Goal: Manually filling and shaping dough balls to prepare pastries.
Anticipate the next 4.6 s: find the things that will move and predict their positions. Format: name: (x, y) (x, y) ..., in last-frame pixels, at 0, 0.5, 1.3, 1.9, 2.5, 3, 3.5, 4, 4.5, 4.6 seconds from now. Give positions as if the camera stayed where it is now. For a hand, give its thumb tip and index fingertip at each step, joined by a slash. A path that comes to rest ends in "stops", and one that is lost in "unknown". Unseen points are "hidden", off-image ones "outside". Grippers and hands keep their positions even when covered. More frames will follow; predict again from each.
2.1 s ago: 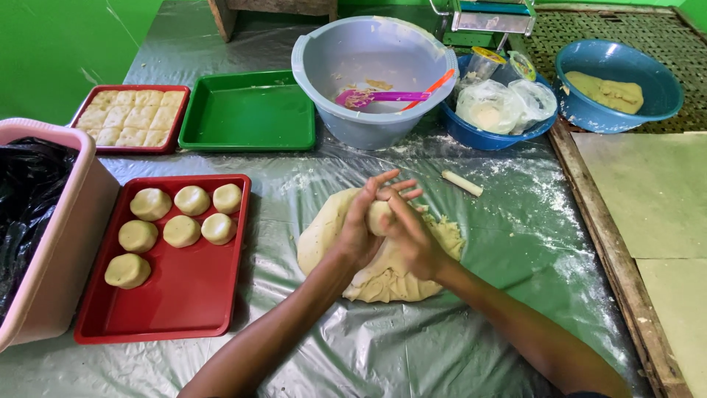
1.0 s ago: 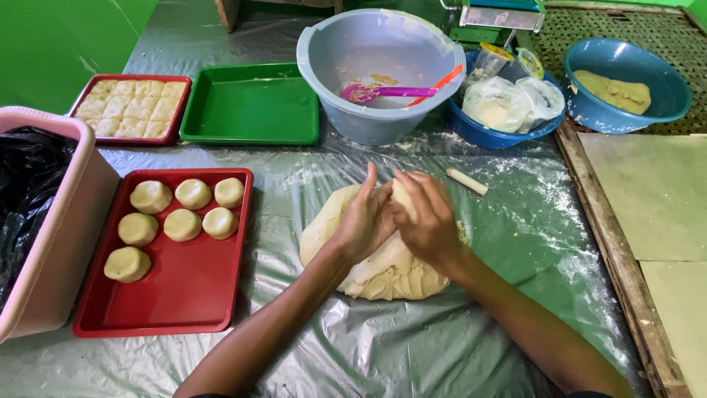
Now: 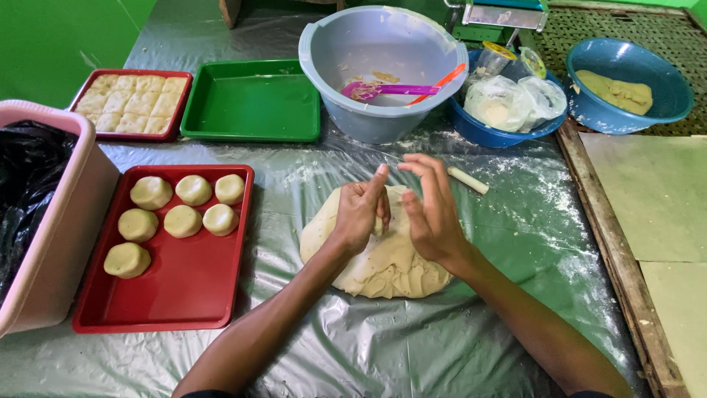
small pale dough ball: (377, 219) (384, 209) (414, 193) (392, 204) (376, 202) (371, 200) (379, 195) (391, 200) (384, 196) (385, 198)
left hand: (380, 167)/(380, 216) (354, 169)/(387, 180) (371, 167)/(390, 187) (358, 153)/(388, 190) (352, 168)/(384, 172) (393, 188)/(395, 192) (357, 167)/(390, 171) (393, 178)/(403, 193) (389, 190)/(388, 202) (394, 197)/(389, 208)
right hand: (406, 190)/(397, 163) (374, 209)/(373, 184) (389, 173)/(391, 193) (373, 178)/(375, 208) (379, 170)/(356, 176) (393, 174)/(383, 152) (372, 198)/(368, 173) (397, 173)/(383, 192) (374, 208)/(368, 159) (374, 210)/(365, 170)

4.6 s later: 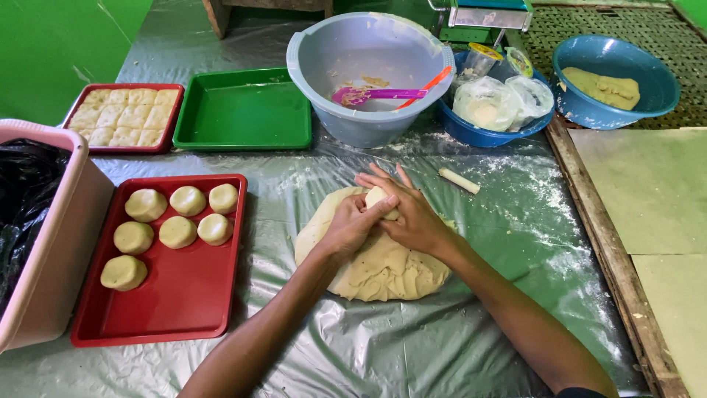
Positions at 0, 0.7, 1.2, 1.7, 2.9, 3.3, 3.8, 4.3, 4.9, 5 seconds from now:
small pale dough ball: (381, 203) (392, 212) (395, 209) (411, 219) (392, 216) (384, 223) (407, 221) (417, 225) (414, 212) (390, 213)
left hand: (390, 202)/(386, 213) (370, 173)/(403, 172) (385, 189)/(380, 160) (397, 193)/(400, 166) (376, 172)/(370, 140) (362, 175)/(359, 144) (396, 183)/(381, 146) (408, 203)/(392, 159) (402, 193)/(399, 158) (374, 168)/(380, 133)
right hand: (371, 216)/(360, 177) (403, 157)/(396, 97) (389, 198)/(379, 133) (432, 174)/(417, 117) (409, 223)/(393, 156) (393, 234)/(378, 166) (449, 228)/(422, 139) (447, 194)/(424, 124) (443, 159)/(421, 120) (422, 188)/(405, 142)

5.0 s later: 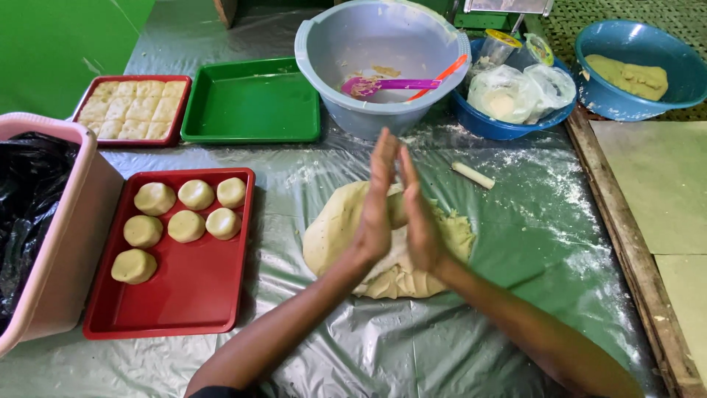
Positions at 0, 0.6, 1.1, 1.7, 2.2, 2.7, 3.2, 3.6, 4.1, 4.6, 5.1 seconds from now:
small pale dough ball: (397, 210) (391, 215) (394, 215) (387, 195) (405, 200) (405, 201) (407, 196) (413, 193) (409, 196) (409, 192) (403, 203)
left hand: (380, 164)/(387, 128) (367, 158)/(384, 142) (381, 165)/(410, 170) (406, 169)/(382, 144) (415, 195)/(412, 187) (415, 198)/(413, 193) (417, 210)/(411, 206) (418, 197)/(414, 192) (417, 195)/(413, 196) (413, 191)/(409, 197) (415, 197)/(408, 190)
right hand: (430, 186)/(413, 137) (406, 230)/(393, 145) (409, 216)/(395, 136) (379, 222)/(371, 175) (378, 221)/(371, 176) (378, 219)/(369, 171) (385, 223)/(379, 157) (378, 211)/(387, 187) (377, 205)/(384, 189) (386, 200)/(385, 185) (381, 219)/(372, 188)

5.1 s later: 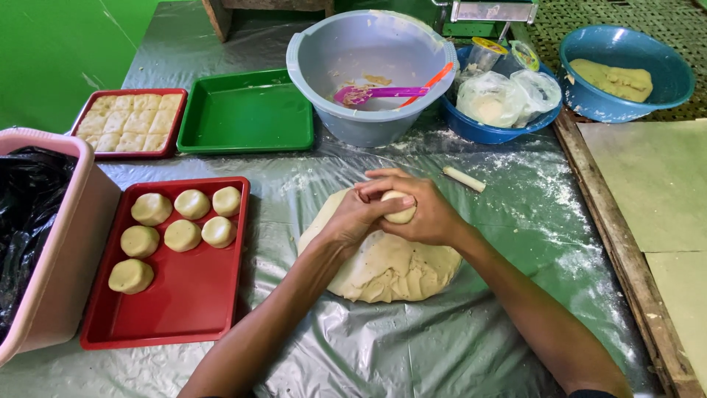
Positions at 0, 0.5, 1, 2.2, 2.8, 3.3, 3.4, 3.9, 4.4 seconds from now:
left hand: (409, 201)/(402, 194) (408, 197)/(404, 200) (411, 196)/(406, 199) (407, 206)/(398, 197) (399, 201)/(396, 196) (400, 206)/(392, 209) (400, 207)/(394, 206) (401, 198)/(398, 195) (407, 215)/(398, 205)
right hand: (376, 223)/(367, 193) (369, 216)/(373, 154) (370, 211)/(376, 189) (371, 214)/(367, 171) (377, 210)/(377, 190) (375, 216)/(376, 192) (375, 217)/(379, 193) (383, 216)/(371, 179) (374, 213)/(363, 190)

